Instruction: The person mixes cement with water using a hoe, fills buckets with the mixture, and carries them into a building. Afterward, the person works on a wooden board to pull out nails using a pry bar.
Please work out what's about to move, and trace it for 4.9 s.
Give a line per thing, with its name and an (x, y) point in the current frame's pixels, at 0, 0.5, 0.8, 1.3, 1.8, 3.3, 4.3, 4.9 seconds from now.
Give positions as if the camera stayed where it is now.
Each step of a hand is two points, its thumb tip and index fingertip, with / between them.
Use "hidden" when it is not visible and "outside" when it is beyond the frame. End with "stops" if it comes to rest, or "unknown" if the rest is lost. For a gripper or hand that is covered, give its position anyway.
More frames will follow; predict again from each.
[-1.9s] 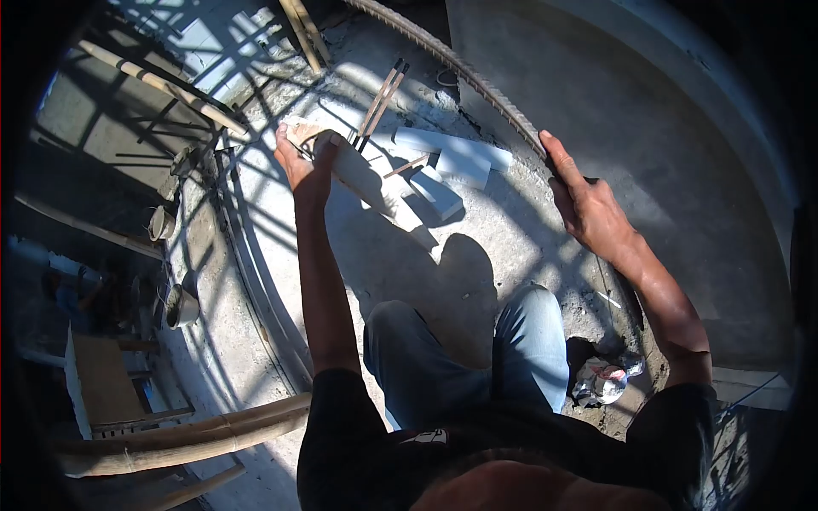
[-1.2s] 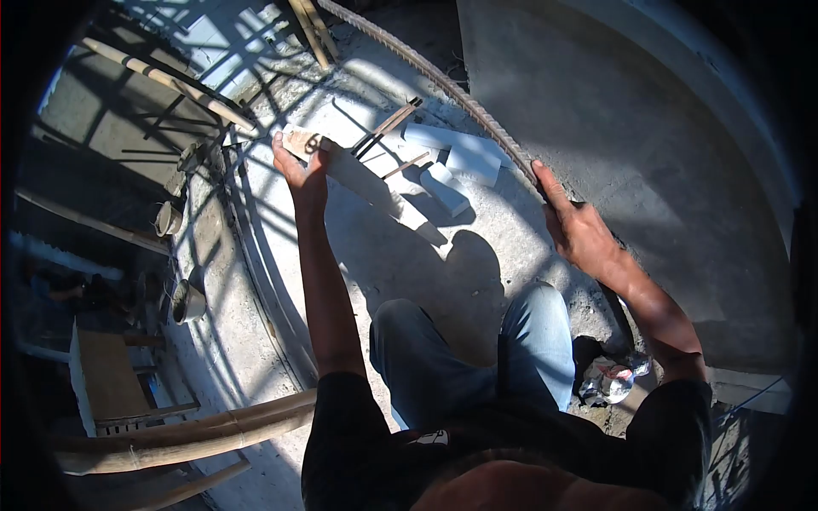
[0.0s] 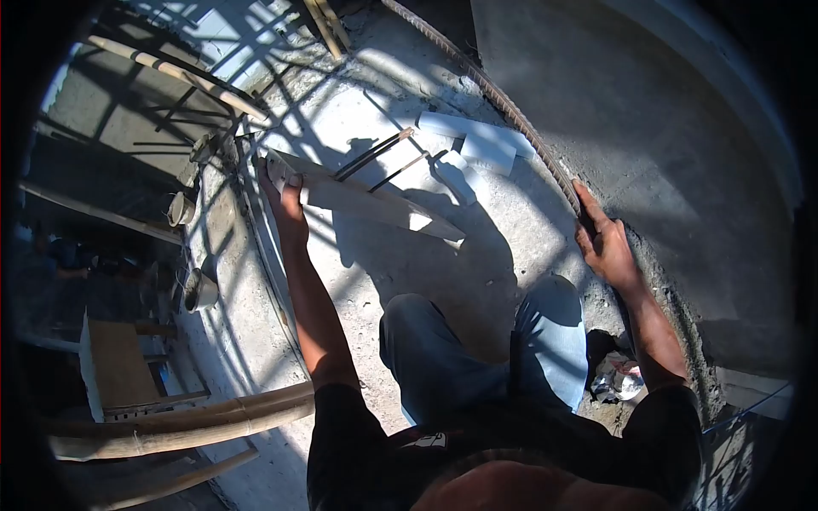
wooden board with long metal pins: (360, 203) (366, 189) (363, 188) (366, 207) (349, 218) (375, 223) (371, 278) (341, 274)
ribbed steel pry bar: (537, 144) (611, 87) (495, 150) (544, 172) (572, 281) (576, 264) (576, 270) (574, 282)
left hand: (289, 170)/(268, 154) (301, 151)/(274, 141) (303, 155)/(270, 144) (279, 189)/(254, 181) (265, 223)/(254, 212) (356, 128)/(366, 140) (357, 347)/(358, 373) (306, 345)/(305, 342)
right hand: (581, 229)/(577, 180) (616, 141)/(621, 83) (567, 228)/(543, 177) (579, 238)/(582, 196) (583, 325)/(586, 304) (598, 321)/(598, 296) (588, 309)/(590, 294) (583, 313)/(589, 316)

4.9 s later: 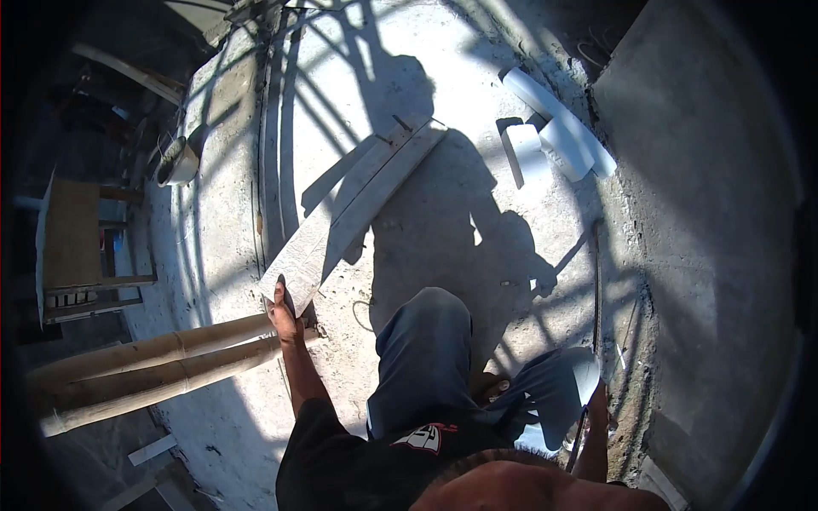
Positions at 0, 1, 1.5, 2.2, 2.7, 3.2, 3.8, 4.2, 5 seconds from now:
wooden board with long metal pins: (351, 208) (329, 109) (314, 116) (339, 112) (354, 112) (357, 106) (347, 104) (345, 103) (372, 101)
ribbed steel pry bar: (598, 339) (643, 202) (620, 109) (618, 117) (615, 128) (609, 128) (596, 123) (593, 126) (598, 179)
left hand: (279, 283)/(279, 275) (248, 55)/(251, 54) (281, 61)/(204, 56) (302, 76)/(223, 39) (321, 75)/(236, 23) (319, 68)/(246, 16) (299, 77)/(230, 30) (295, 74)/(232, 28) (295, 44)/(242, 14)
right hand: (592, 375)/(594, 378) (639, 293)/(634, 298) (611, 233)/(606, 249) (599, 243)/(598, 258) (601, 248)/(599, 263) (598, 250)/(595, 262) (590, 245)/(590, 263) (588, 245)/(587, 260) (596, 252)/(595, 268)

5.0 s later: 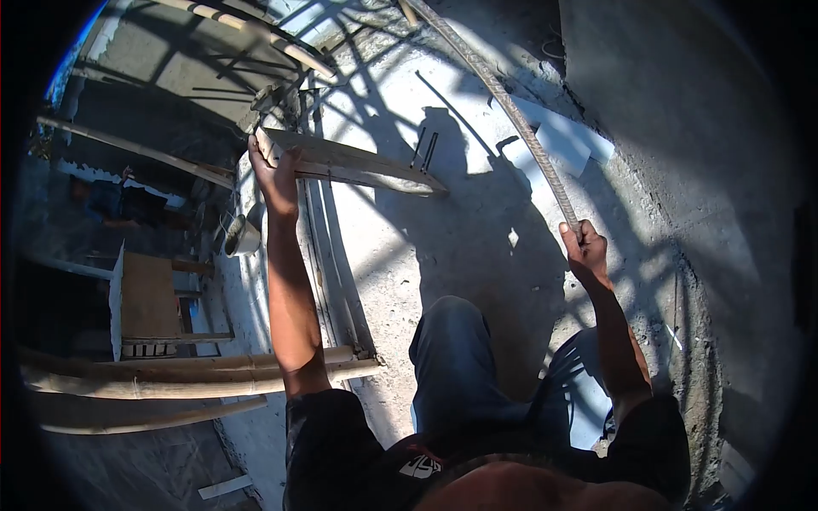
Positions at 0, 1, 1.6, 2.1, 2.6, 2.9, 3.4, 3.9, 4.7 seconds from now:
wooden board with long metal pins: (348, 165) (345, 162) (339, 168) (339, 167) (343, 156) (352, 151) (358, 144) (358, 147) (353, 235)
ribbed steel pry bar: (543, 160) (486, 195) (479, 153) (491, 152) (520, 167) (528, 141) (552, 157) (551, 203) (550, 228)
left hand: (289, 145)/(254, 131) (297, 158)/(266, 130) (277, 155)/(239, 149) (275, 164)/(247, 151) (286, 149)/(262, 127) (293, 133)/(268, 116) (300, 122)/(285, 103) (297, 133)/(280, 111) (277, 299)/(261, 288)
right hand: (564, 224)/(574, 239) (520, 229)/(532, 237) (517, 202)/(533, 210) (518, 195)/(533, 206) (538, 203)/(547, 220) (527, 169)/(541, 180) (552, 172)/(559, 189) (556, 227)/(564, 237) (579, 261)/(590, 268)

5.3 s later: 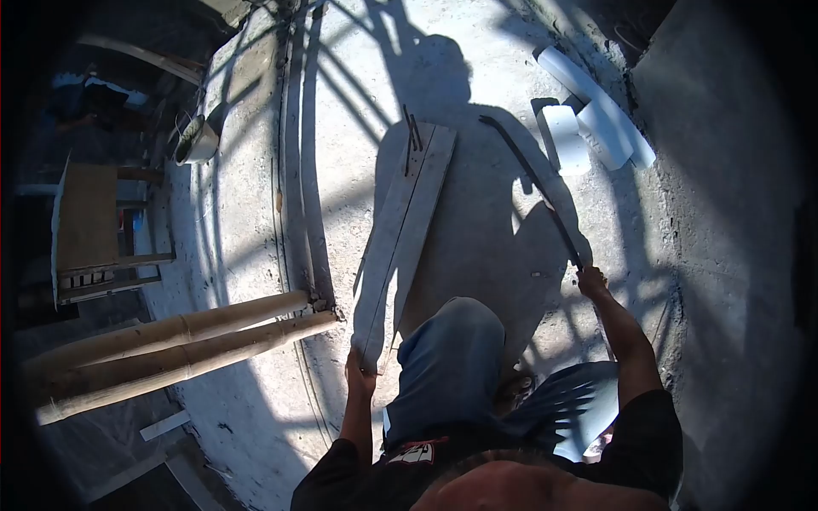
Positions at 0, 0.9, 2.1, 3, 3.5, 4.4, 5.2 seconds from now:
wooden board with long metal pins: (400, 240) (402, 229) (398, 236) (402, 224) (403, 221) hidden (403, 218)
ribbed steel pry bar: (556, 220) (543, 194) stops
left hand: (349, 347)/(355, 342) (418, 268)/(365, 247) (417, 270)/(368, 249) (418, 262)/(368, 248) (421, 260)/(370, 249) unknown
right hand: (576, 269)/(585, 264) (414, 170)/(427, 159) (388, 161)/(395, 165) (385, 156)/(389, 157) (365, 152)/(377, 167) (385, 137)/(390, 126) (389, 117)/(393, 118)

